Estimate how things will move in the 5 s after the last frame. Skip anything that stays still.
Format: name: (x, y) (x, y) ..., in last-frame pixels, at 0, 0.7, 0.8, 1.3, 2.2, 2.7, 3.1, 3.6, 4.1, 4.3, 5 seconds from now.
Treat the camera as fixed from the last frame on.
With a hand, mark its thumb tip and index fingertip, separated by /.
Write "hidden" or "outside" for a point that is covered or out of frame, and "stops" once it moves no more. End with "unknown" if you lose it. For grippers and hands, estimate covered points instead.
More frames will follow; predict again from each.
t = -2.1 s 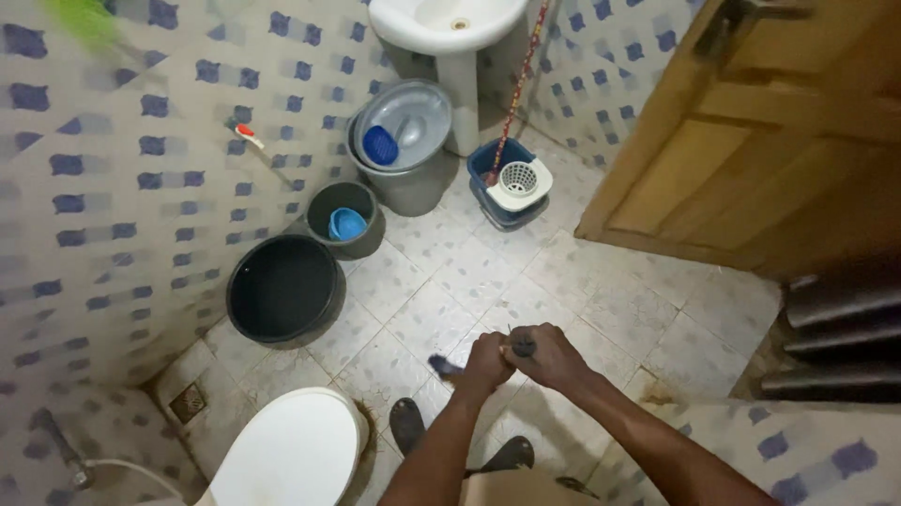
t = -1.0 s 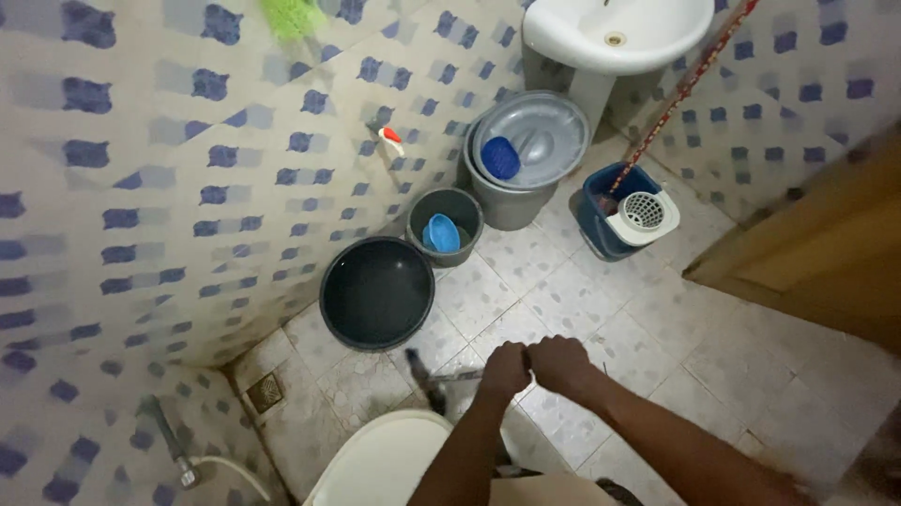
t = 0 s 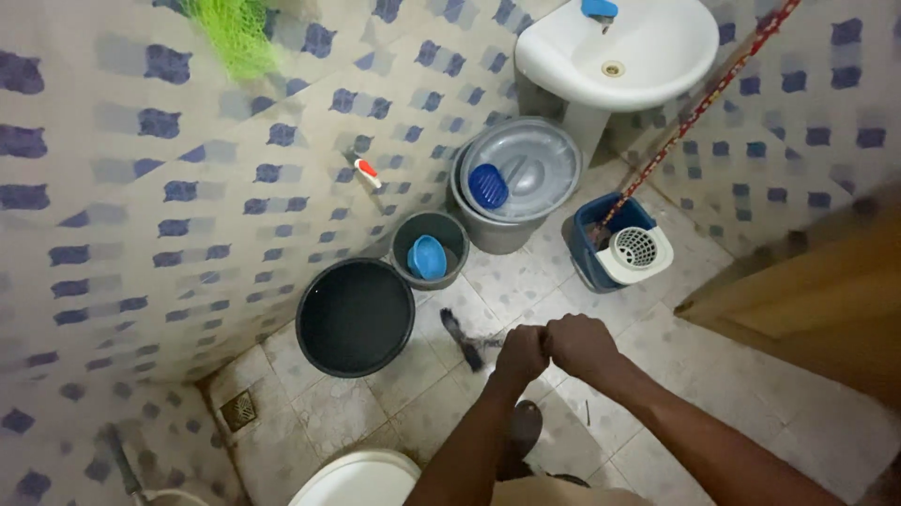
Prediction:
long-handled scrub broom with patterned handle: (500, 342) (507, 310) (499, 310) (440, 331) (510, 358) (570, 360) (536, 350) (557, 358) (563, 359) (554, 376) (531, 346)
left hand: (545, 345)/(538, 346) (559, 324)/(565, 310) (550, 328)/(556, 313) (492, 364)/(493, 360) (547, 387)/(544, 381) (609, 389)/(602, 383) (565, 372)/(564, 367) (603, 385)/(593, 377) (599, 385)/(589, 379) (597, 405)/(588, 391) (567, 361)/(555, 358)
right hand: (550, 350)/(552, 348) (565, 308)/(578, 306) (559, 309)/(576, 308) (502, 359)/(518, 367) (559, 380)/(571, 394) (630, 383)/(641, 392) (590, 360)/(599, 372) (614, 370)/(629, 375) (607, 379)/(615, 383) (615, 384)/(627, 385) (579, 345)/(591, 353)

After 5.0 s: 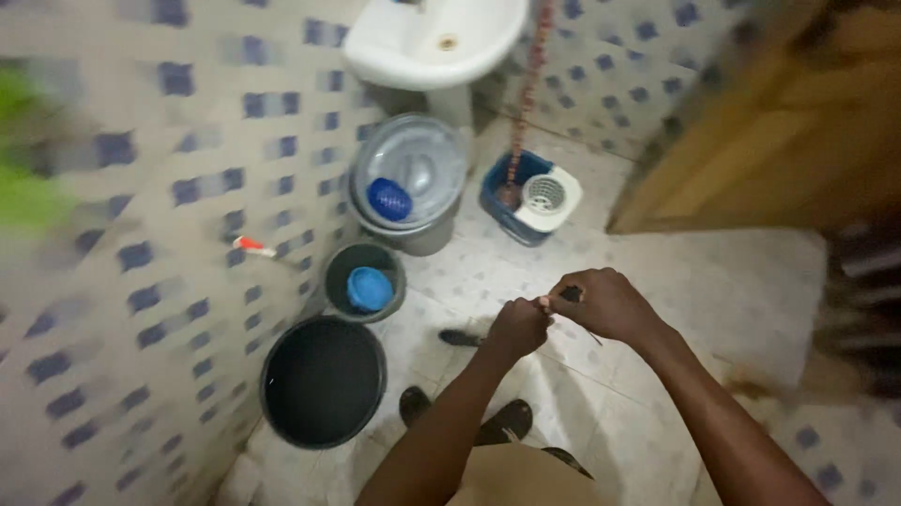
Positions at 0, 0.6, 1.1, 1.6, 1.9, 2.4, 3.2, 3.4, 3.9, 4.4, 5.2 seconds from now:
long-handled scrub broom with patterned handle: (510, 326) (453, 349) (378, 418) (305, 497) outside outside outside outside outside outside outside
left hand: (549, 321)/(537, 324) (490, 342)/(486, 339) (434, 415)/(430, 409) (353, 500)/(353, 500) outside outside outside outside outside outside outside
right hand: (548, 306)/(562, 307) (492, 342)/(498, 337) (392, 425)/(414, 413) outside outside outside outside outside outside outside outside

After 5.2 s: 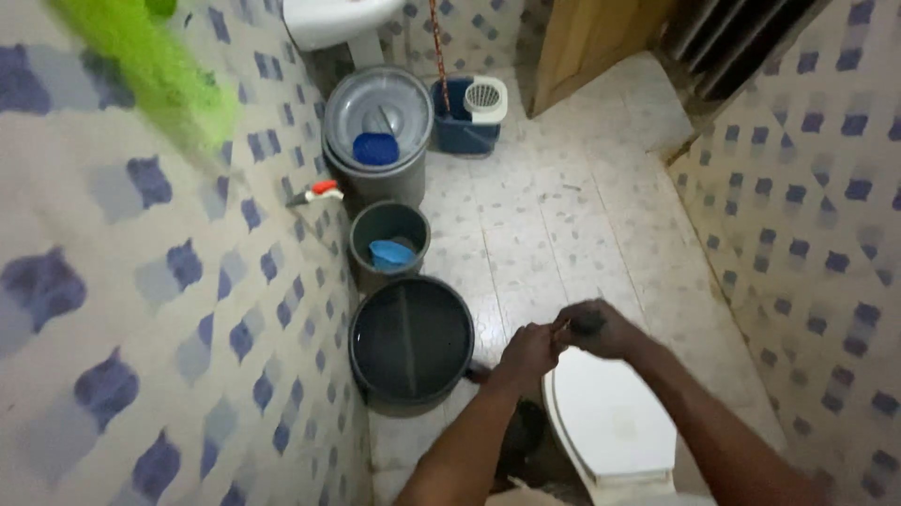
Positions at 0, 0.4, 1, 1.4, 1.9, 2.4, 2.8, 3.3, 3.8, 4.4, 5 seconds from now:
long-handled scrub broom with patterned handle: (529, 357) (566, 314) (580, 284) (556, 219) (521, 159) (489, 112) (496, 56) (501, 5) outside outside (657, 4)
left hand: (564, 343)/(562, 341) (595, 312)/(587, 308) (605, 291)/(604, 286) (581, 223)/(568, 231) (550, 165)/(545, 166) (519, 114)/(517, 116) (522, 65)/(524, 65) (522, 9)/(516, 15) outside outside outside
right hand: (557, 339)/(559, 335) (589, 304)/(587, 296) (609, 280)/(606, 272) (584, 191)/(581, 191) (549, 126)/(547, 127) (511, 81)/(511, 84) (520, 35)/(518, 34) outside outside outside outside

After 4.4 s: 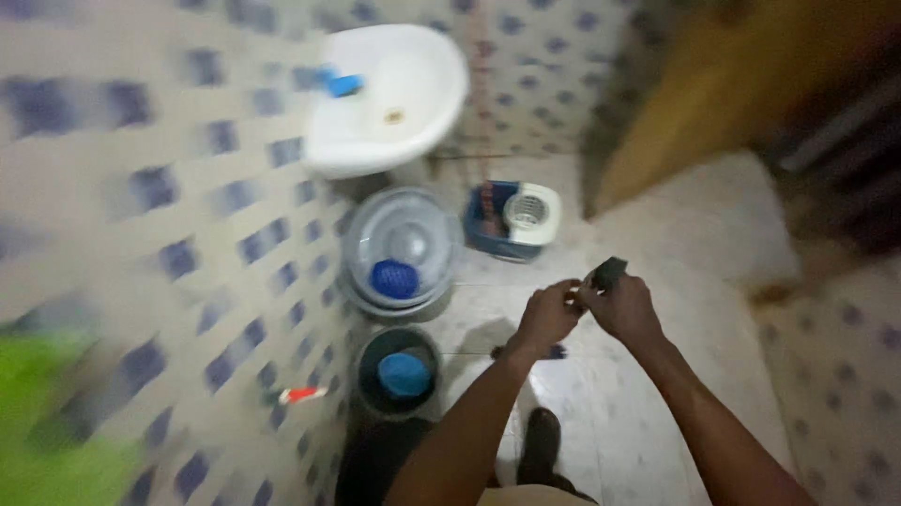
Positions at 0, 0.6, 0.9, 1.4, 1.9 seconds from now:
long-handled scrub broom with patterned handle: (558, 313) (783, 413) (861, 401) outside outside
left hand: (581, 302)/(581, 285) (845, 426)/(859, 399) outside outside outside
right hand: (580, 290)/(588, 287) (865, 384)/(870, 414) outside outside outside

